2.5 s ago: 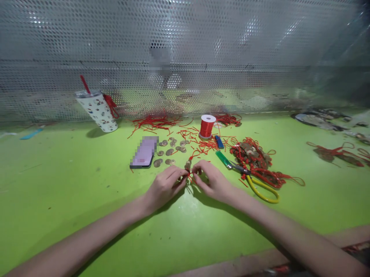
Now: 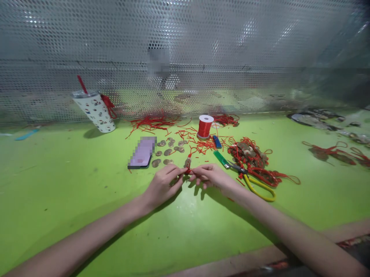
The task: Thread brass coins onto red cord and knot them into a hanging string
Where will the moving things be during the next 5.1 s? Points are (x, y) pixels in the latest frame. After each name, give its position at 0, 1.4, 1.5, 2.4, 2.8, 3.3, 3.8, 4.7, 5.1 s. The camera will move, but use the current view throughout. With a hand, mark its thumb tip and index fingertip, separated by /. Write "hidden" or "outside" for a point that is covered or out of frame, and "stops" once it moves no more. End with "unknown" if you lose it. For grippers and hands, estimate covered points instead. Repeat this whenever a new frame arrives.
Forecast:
brass coin string on red cord: (187, 164) (188, 165) (187, 166) (186, 164) (185, 166) (186, 164) (184, 166) (180, 163) (181, 171)
left hand: (183, 176)/(188, 172) (188, 183)/(195, 177) (188, 187)/(198, 180) (187, 173)/(189, 170) (188, 179)/(190, 178) (189, 185)/(195, 179) (192, 173)/(195, 180) (186, 169)/(188, 176) (187, 177)/(184, 186)
right hand: (190, 170)/(189, 177) (188, 177)/(186, 181) (188, 177)/(186, 181) (187, 176)/(187, 182) (186, 174)/(185, 180) (188, 170)/(189, 175) (186, 174)/(185, 181) (184, 179)/(180, 186) (180, 179)/(174, 174)

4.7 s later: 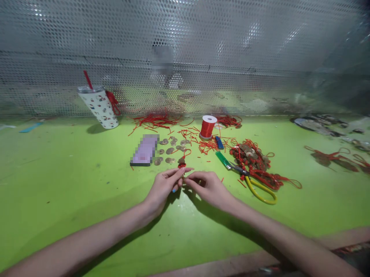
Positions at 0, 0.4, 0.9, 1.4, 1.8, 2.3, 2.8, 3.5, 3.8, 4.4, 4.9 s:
brass coin string on red cord: (182, 162) (183, 170) (186, 165) (191, 166) (195, 167) (195, 164) (196, 168) (195, 169) (196, 168) (200, 178) (202, 177)
left hand: (189, 168)/(190, 175) (189, 176)/(186, 185) (181, 170)/(181, 179) (185, 170)/(183, 178) (184, 170)/(184, 175) (188, 164)/(184, 172) (187, 167)/(183, 176) (184, 164)/(180, 175) (186, 166)/(184, 176) (184, 165)/(183, 173) (186, 166)/(185, 173)
right hand: (186, 178)/(182, 185) (182, 178)/(176, 173) (181, 163)/(184, 168) (187, 160)/(189, 166) (191, 164)/(194, 168) (191, 168)/(190, 166) (192, 175)/(188, 168) (190, 173)/(190, 173) (188, 173)/(189, 172) (188, 170)/(186, 173) (187, 169)/(188, 175)

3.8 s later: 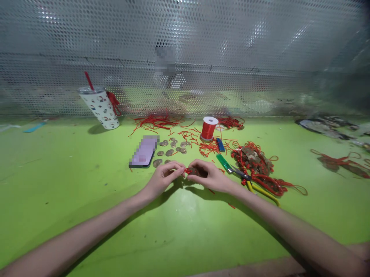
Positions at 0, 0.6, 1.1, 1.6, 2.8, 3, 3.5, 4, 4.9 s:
brass coin string on red cord: (195, 172) (199, 182) stops
left hand: (185, 169)/(183, 179) (183, 168)/(182, 176) (185, 169)/(184, 176) (184, 169)/(183, 175) (181, 170)/(184, 165) (182, 169)/(181, 173) (181, 174)/(189, 174) (181, 178)/(190, 183) (189, 178)/(189, 174)
right hand: (187, 176)/(188, 175) (187, 173)/(185, 176) (186, 172)/(187, 178) (185, 173)/(187, 177) (185, 170)/(189, 176) (184, 172)/(187, 176) (185, 169)/(190, 176) (187, 168)/(192, 176) (189, 166)/(190, 173)

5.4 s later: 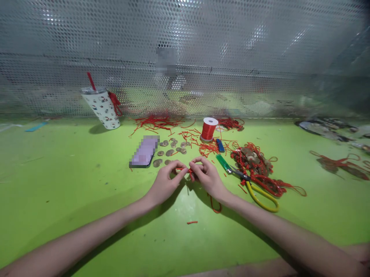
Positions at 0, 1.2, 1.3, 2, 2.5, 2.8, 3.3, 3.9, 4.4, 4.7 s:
brass coin string on red cord: (199, 179) (198, 176) (198, 176) (200, 179) (200, 180) (200, 181) (201, 177) (201, 177) (201, 172) (198, 169)
left hand: (188, 168)/(188, 173) (187, 167)/(183, 170) (186, 167)/(183, 170) (186, 172)/(187, 169) (185, 177)/(190, 180) (188, 182)/(193, 186) (188, 179)/(192, 179) (192, 169)/(190, 173) (196, 174)/(191, 176) (195, 176)/(191, 176)

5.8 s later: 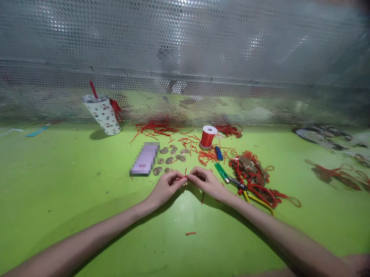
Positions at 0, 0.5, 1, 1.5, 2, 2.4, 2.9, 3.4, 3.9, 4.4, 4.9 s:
brass coin string on red cord: (196, 179) (197, 180) (197, 179) (194, 177) (195, 174) (195, 175) (194, 176) (188, 180) (187, 180) (187, 183) (186, 178)
left hand: (188, 179)/(185, 185) (188, 180)/(186, 183) (190, 181)/(185, 183) (188, 181)/(181, 183) (190, 181)/(181, 185) (193, 184)/(183, 188) (191, 185)/(184, 190) (172, 193)/(179, 193) (187, 207)/(190, 207) (178, 204)/(181, 204) (188, 183)/(193, 176)
right hand: (187, 176)/(189, 181) (188, 177)/(190, 184) (189, 175)/(191, 182) (196, 184)/(198, 186) (203, 165)/(210, 174) (202, 163)/(207, 173) (200, 165)/(205, 174) (192, 165)/(199, 172) (182, 171)/(187, 168) (191, 179)/(186, 174) (190, 179)/(186, 180)

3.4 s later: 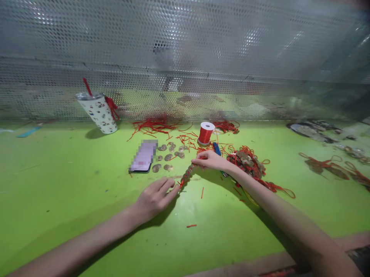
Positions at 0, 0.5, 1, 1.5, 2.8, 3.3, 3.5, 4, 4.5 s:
brass coin string on red cord: (187, 175) (186, 176) (186, 179) (185, 174) (179, 186) (182, 186) (184, 185) (184, 187) (178, 183)
left hand: (172, 188)/(179, 189) (187, 201)/(190, 201) (178, 199)/(181, 199) (187, 178)/(192, 171) (195, 178)/(192, 184) (195, 185)/(200, 185) (193, 192)/(200, 184) (194, 195)/(201, 185) (196, 176)/(193, 181)
right hand: (191, 161)/(198, 167) (181, 167)/(186, 164) (190, 175)/(185, 170) (189, 174)/(185, 176) (190, 171)/(191, 175) (192, 169)/(195, 174) (193, 168)/(196, 175) (192, 170)/(194, 175) (192, 174)/(193, 178)

